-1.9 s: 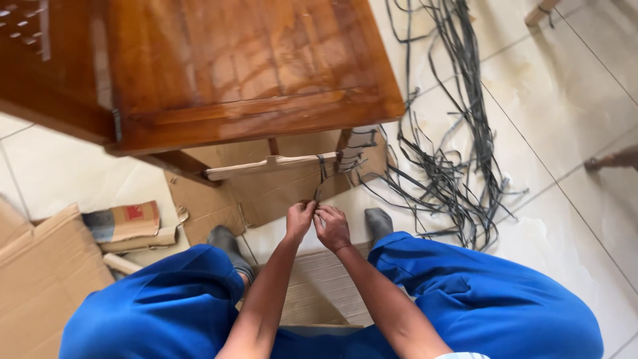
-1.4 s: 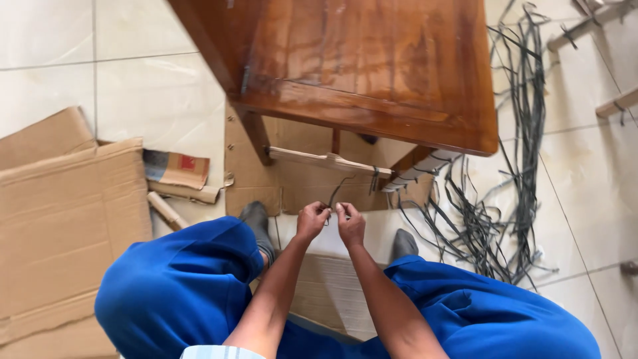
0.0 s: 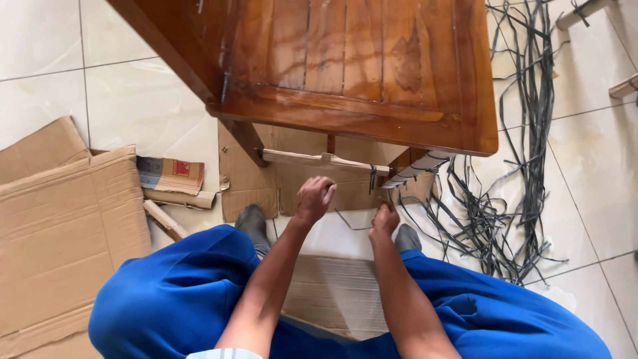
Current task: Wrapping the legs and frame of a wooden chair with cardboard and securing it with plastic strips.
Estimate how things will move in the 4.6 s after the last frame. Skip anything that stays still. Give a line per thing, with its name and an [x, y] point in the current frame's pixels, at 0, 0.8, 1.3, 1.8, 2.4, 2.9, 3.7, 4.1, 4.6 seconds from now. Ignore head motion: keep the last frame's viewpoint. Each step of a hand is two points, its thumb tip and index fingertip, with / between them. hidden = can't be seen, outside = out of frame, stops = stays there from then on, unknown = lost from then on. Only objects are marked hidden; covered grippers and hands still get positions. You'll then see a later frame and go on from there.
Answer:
short black plastic strip: [371, 225] [340, 192] [335, 194] [336, 194] [333, 175] [337, 169] [337, 177] stops
left hand: [334, 187]/[334, 185] [337, 172]/[337, 171] [338, 170]/[336, 167] [335, 173]/[333, 170] [335, 166]/[339, 163] [336, 173]/[336, 170] [336, 176]/[338, 171] [337, 173]/[338, 170] [339, 170]/[342, 164]
right hand: [383, 204]/[383, 205] [343, 185]/[343, 187] [338, 184]/[339, 183] [338, 185]/[337, 186] [335, 179]/[331, 183] [344, 162]/[349, 163] [342, 192]/[341, 188] [332, 185]/[332, 177] [333, 195]/[332, 196]

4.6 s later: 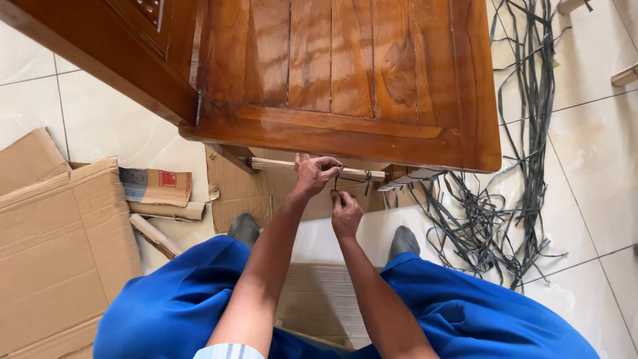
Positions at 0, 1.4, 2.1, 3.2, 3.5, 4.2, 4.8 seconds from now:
left hand: [338, 169]/[341, 162] [333, 172]/[336, 168] [337, 169]/[335, 168] [330, 161]/[326, 160] [330, 162]/[327, 162] [336, 167]/[333, 169] [331, 174]/[335, 167]
right hand: [333, 194]/[332, 194] [340, 172]/[343, 174] [342, 176]/[338, 175] [337, 190]/[336, 191] [339, 190]/[338, 187] [336, 174]/[335, 168] [337, 172]/[335, 173]

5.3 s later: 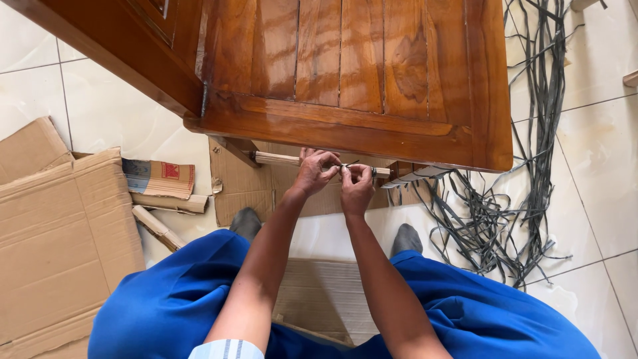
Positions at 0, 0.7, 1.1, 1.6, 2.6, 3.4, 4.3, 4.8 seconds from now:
left hand: [338, 169]/[339, 165] [336, 169]/[338, 166] [335, 169]/[336, 163] [335, 170]/[337, 166] [332, 168]/[334, 165] [335, 166]/[335, 164] [336, 167]/[332, 149] [368, 230]/[376, 226]
right hand: [345, 167]/[349, 167] [340, 171]/[339, 165] [339, 174]/[338, 170] [341, 172]/[339, 169] [339, 170]/[338, 168] [338, 184]/[337, 187] [374, 210]/[371, 208] [422, 224]/[427, 218]

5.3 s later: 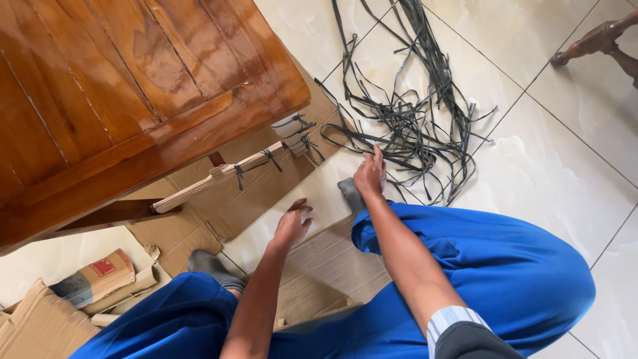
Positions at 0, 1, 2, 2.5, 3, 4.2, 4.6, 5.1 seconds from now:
short black plastic strip: [375, 156] [279, 200] [253, 210] [243, 207] [246, 202] [224, 177] [233, 173] [220, 168]
left hand: [310, 222]/[311, 211] [281, 195]/[282, 194] [209, 176]/[208, 174] [220, 170]/[224, 173] [219, 166]/[211, 159] [217, 168]/[218, 166] stops
right hand: [364, 164]/[363, 155] [293, 206]/[288, 203] [244, 199]/[246, 198] [231, 188]/[232, 186] [239, 182]/[238, 178] [214, 167]/[217, 176] [221, 152]/[221, 159] [222, 154]/[218, 161]

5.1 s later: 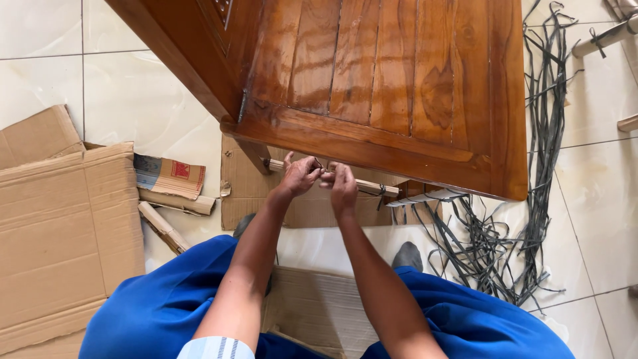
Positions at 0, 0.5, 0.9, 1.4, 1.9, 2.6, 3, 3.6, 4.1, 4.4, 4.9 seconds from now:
short black plastic strip: [325, 172] [322, 181] [321, 181] [322, 184] [322, 184] [319, 185] [322, 184] [327, 179] stops
right hand: [340, 163]/[329, 166] [327, 189]/[330, 184] [318, 188]/[320, 182] [317, 194]/[314, 192] [317, 191]/[317, 192] [319, 187]/[316, 185] [324, 185]/[323, 182] [329, 177]/[335, 177] [327, 179]/[327, 179] [321, 182]/[324, 178] [321, 184]/[319, 180]

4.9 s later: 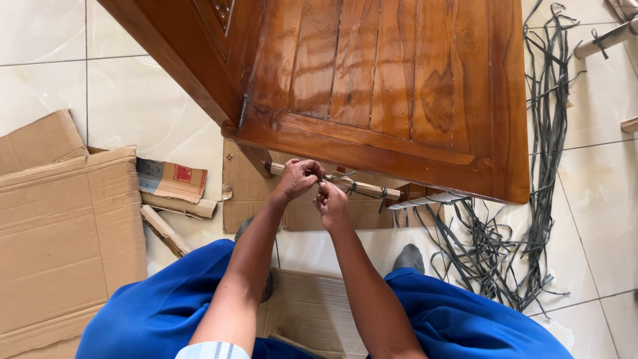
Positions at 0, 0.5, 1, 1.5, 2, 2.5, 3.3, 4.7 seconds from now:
left hand: [316, 178]/[323, 176] [319, 182]/[323, 179] [319, 175]/[318, 176] [321, 163]/[319, 166] [326, 173]/[325, 170] [323, 168]/[320, 167] [318, 162]/[317, 160] [321, 169]/[320, 165]

